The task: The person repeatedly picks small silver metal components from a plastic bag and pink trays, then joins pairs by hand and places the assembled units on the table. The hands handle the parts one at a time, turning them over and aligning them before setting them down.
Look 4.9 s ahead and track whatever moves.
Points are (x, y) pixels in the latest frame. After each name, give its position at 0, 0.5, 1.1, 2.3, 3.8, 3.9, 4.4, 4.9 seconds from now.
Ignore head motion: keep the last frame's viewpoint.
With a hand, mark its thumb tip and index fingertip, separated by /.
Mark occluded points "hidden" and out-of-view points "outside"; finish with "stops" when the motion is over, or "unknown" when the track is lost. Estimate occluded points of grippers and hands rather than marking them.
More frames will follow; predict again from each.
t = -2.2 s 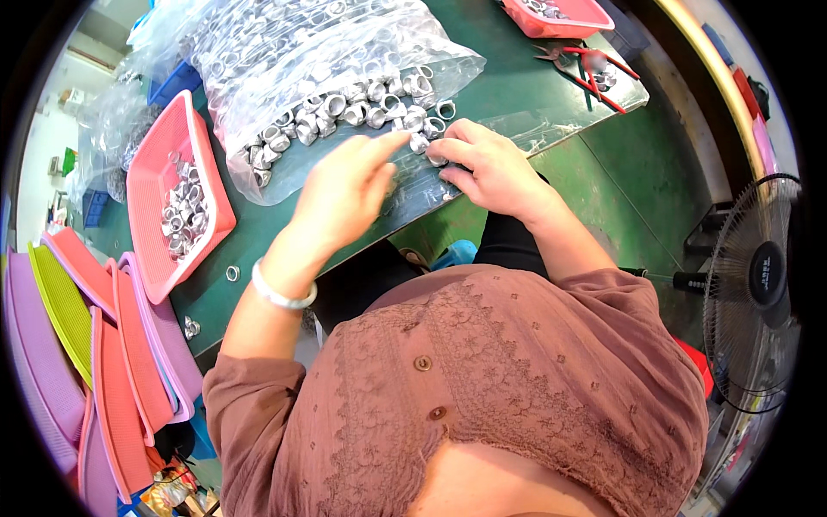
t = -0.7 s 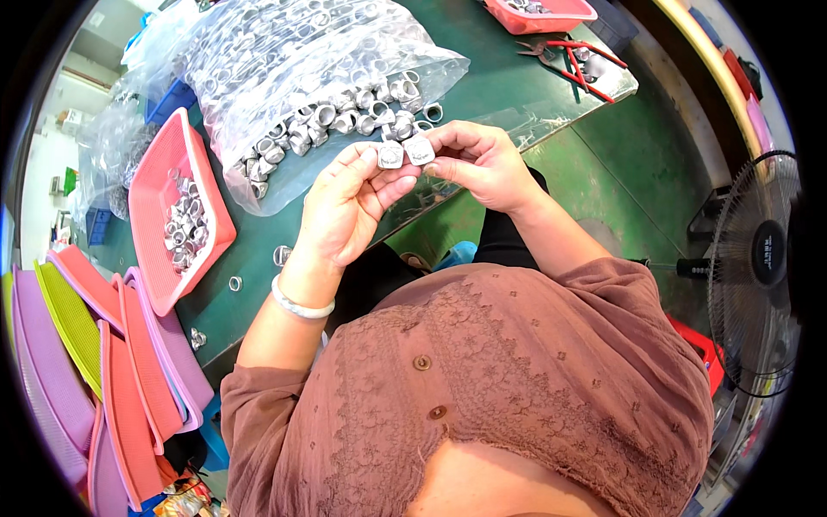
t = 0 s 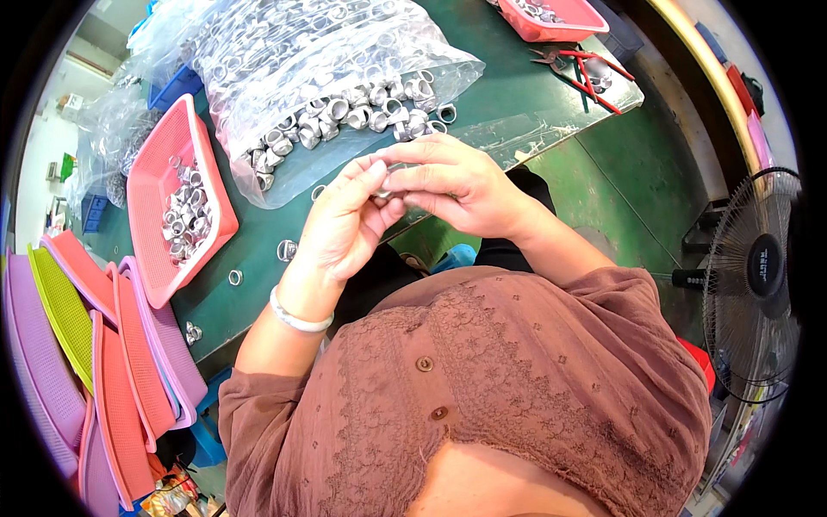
silver metal ring: hidden (416, 128) (419, 117) (394, 141) (347, 154) (347, 156) (364, 154) (367, 154)
silver metal ring: (435, 128) (437, 129) (442, 131) (418, 137) (418, 183) stops
silver metal ring: hidden hidden hidden hidden (402, 135) (403, 134) (404, 126) (414, 124)
left hand: (370, 162)/(386, 158) (166, 179)/(151, 167) (415, 125)/(403, 123) (390, 145)/(412, 144) (342, 154)/(364, 156) (341, 156)/(363, 158) (359, 153)/(380, 157) (359, 150)/(384, 155)
right hand: (409, 195)/(391, 181) (443, 141)/(443, 123) (454, 145)/(455, 137) (434, 148)/(428, 136) (420, 143)/(403, 135) (417, 143)/(411, 134) (420, 138)/(407, 131) (433, 132)/(414, 128)

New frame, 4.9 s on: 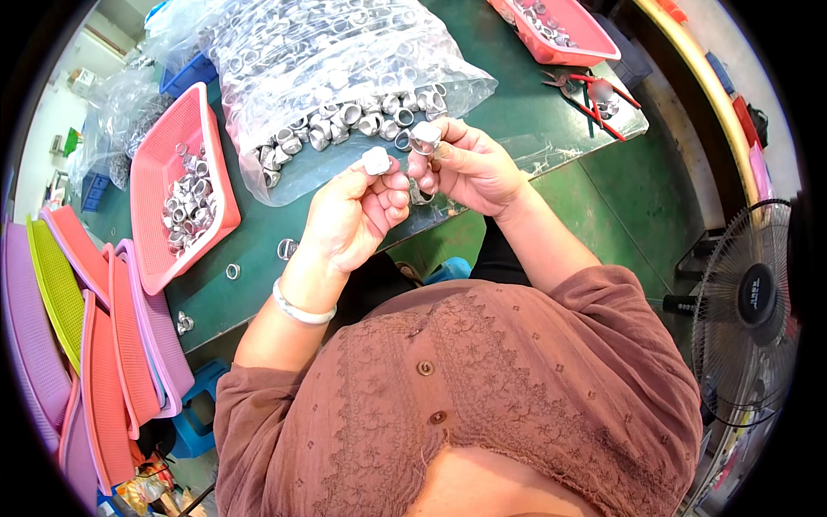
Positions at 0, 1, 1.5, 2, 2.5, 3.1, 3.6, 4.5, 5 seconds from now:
silver metal ring: (376, 162) (368, 168) (375, 167) (383, 168) (378, 188) hidden hidden hidden hidden
silver metal ring: (425, 136) (449, 171) stops
silver metal ring: hidden hidden (427, 125) (429, 141) (392, 192) hidden hidden hidden hidden
silver metal ring: hidden hidden hidden hidden hidden hidden (448, 109) (430, 130) (424, 134)
left hand: (369, 157)/(393, 164) (363, 166)/(383, 171) (368, 165)/(389, 171) (378, 164)/(400, 172) (366, 167)/(396, 169) (208, 157)/(195, 138) (408, 154)/(398, 145) (406, 155)/(411, 142) (397, 154)/(406, 145)
right hand: (443, 145)/(425, 140) (426, 130)/(434, 123) (435, 114)/(431, 126) (429, 132)/(423, 143) (397, 181)/(390, 176) (449, 112)/(426, 99) (460, 115)/(452, 103) (445, 142)/(435, 128) (440, 146)/(430, 132)

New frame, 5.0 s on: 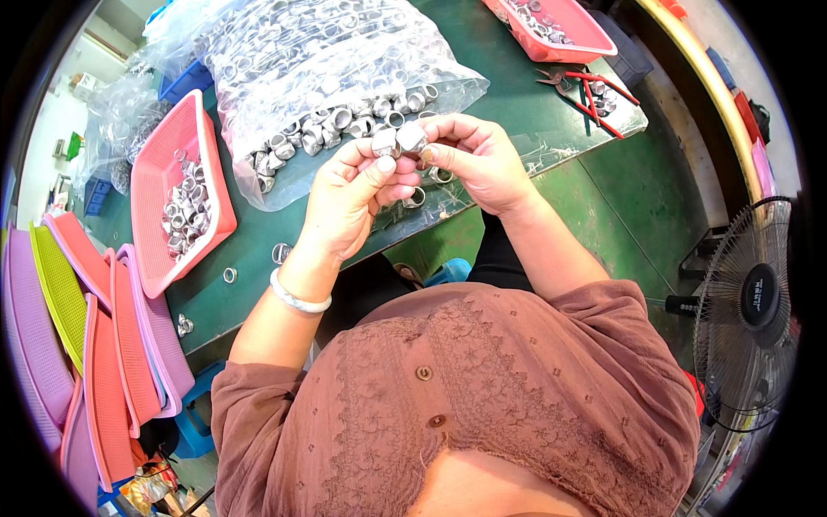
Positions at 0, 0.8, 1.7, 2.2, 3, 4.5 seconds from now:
silver metal ring: (385, 142) (381, 147) (364, 153) (355, 165) hidden hidden
silver metal ring: (411, 137) (401, 141) (387, 154) (382, 168) hidden hidden
silver metal ring: hidden hidden (380, 133) (380, 133) (380, 133) (406, 140)
left hand: (385, 158)/(394, 149) (374, 158)/(389, 153) (373, 164)/(372, 156) (373, 181)/(362, 161) (363, 157)/(368, 137) (404, 155)/(415, 144)
right hand: (427, 149)/(418, 135) (416, 156)/(412, 144) (402, 176)/(405, 163) (393, 192)/(388, 173) (444, 139)/(459, 122) (452, 152)/(438, 126)

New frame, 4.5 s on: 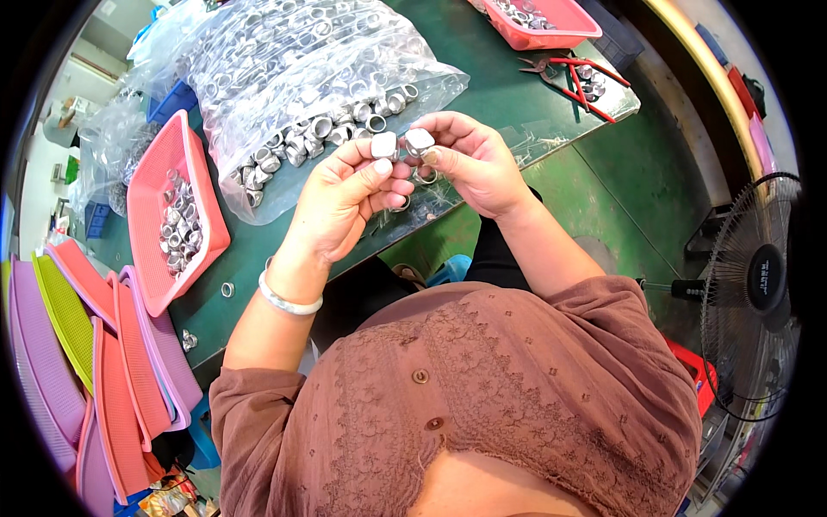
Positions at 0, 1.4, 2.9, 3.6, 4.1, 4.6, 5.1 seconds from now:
silver metal ring: (384, 145) (395, 150) (365, 159) (351, 162) (346, 168) (297, 203) hidden
silver metal ring: (417, 141) (425, 147) (461, 129) stops
silver metal ring: hidden hidden hidden (417, 102) (387, 148) (310, 204) hidden
left hand: (383, 160)/(394, 148) (391, 161)/(402, 154) (364, 169)/(374, 164) (351, 172)/(360, 167) (346, 179)/(358, 169) (304, 204)/(311, 200) (198, 189)/(184, 177)
right hand: (431, 152)/(416, 127) (433, 136)/(411, 140) (468, 117)/(459, 107) (426, 113)/(405, 95) (404, 153)/(366, 131) (329, 215)/(302, 184) (412, 111)/(397, 93)

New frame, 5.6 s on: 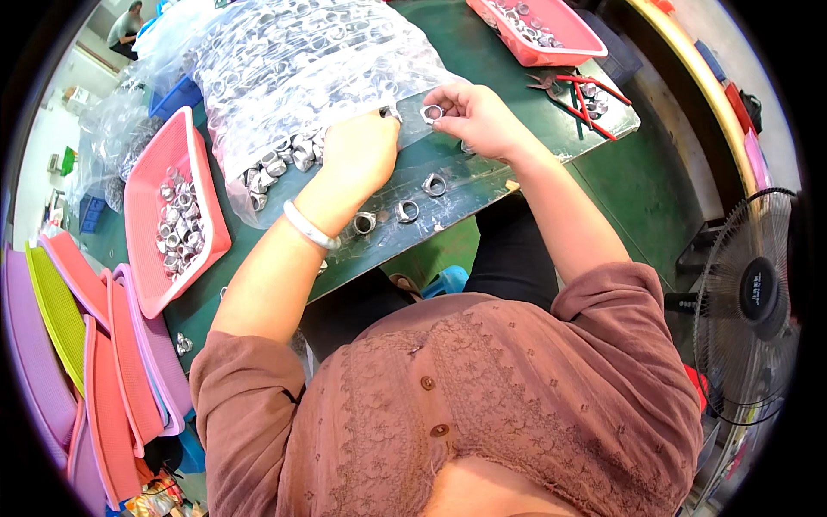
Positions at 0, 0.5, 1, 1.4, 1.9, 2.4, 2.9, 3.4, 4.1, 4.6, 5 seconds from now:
silver metal ring: (388, 114) (382, 130) (350, 156) (344, 173) (336, 205) hidden hidden hidden hidden hidden hidden
silver metal ring: (432, 114) (423, 129) (383, 151) (368, 164) (347, 198) hidden hidden hidden hidden hidden hidden
silver metal ring: hidden hidden hidden hidden hidden (371, 152) (364, 147) (361, 164) (336, 196) hidden hidden
silver metal ring: hidden hidden hidden hidden (391, 118) (391, 118) (402, 124) (378, 146) (349, 187) hidden hidden
left hand: (394, 145)/(385, 139) (369, 129)/(379, 131) (322, 153)/(350, 155) (322, 163)/(350, 166) (326, 190)/(338, 181) (216, 176)/(210, 166) (359, 147)/(351, 146) (351, 164)/(364, 166) (332, 188)/(357, 174) (149, 190)/(135, 182) (329, 165)/(322, 159)
right hand: (434, 125)/(424, 106) (434, 134)/(417, 117) (398, 159)/(379, 140) (386, 164)/(366, 160) (358, 206)/(346, 183) (417, 118)/(394, 106) (408, 138)/(403, 125) (393, 166)/(383, 149) (376, 190)/(362, 187) (366, 146)/(374, 131) (371, 142)/(372, 135)

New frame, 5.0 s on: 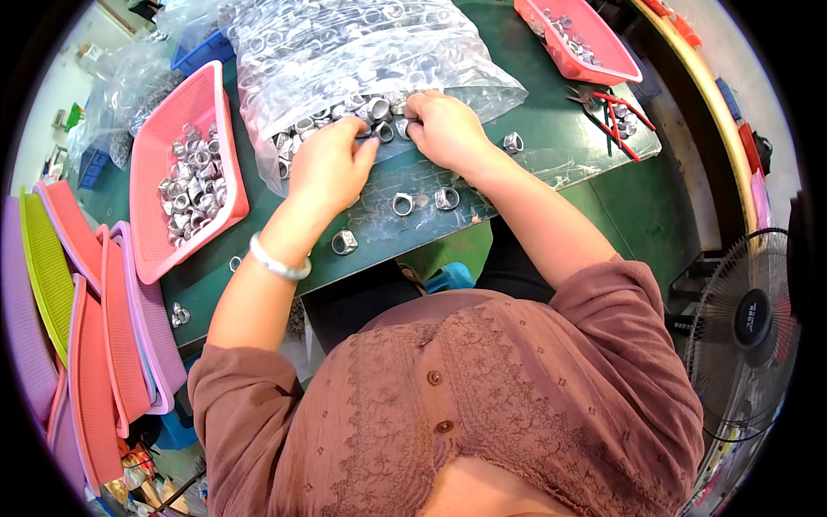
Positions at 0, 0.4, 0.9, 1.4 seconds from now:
silver metal ring: (382, 132) (376, 134) (382, 145) (384, 164)
silver metal ring: (404, 127) (414, 128) (417, 141) (423, 150)
left hand: (370, 141)/(361, 133) (372, 136)/(368, 135) (372, 146)/(383, 135) (376, 164)/(384, 145)
right hand: (411, 125)/(413, 119) (422, 129)/(411, 118) (422, 134)/(410, 123) (425, 144)/(416, 130)

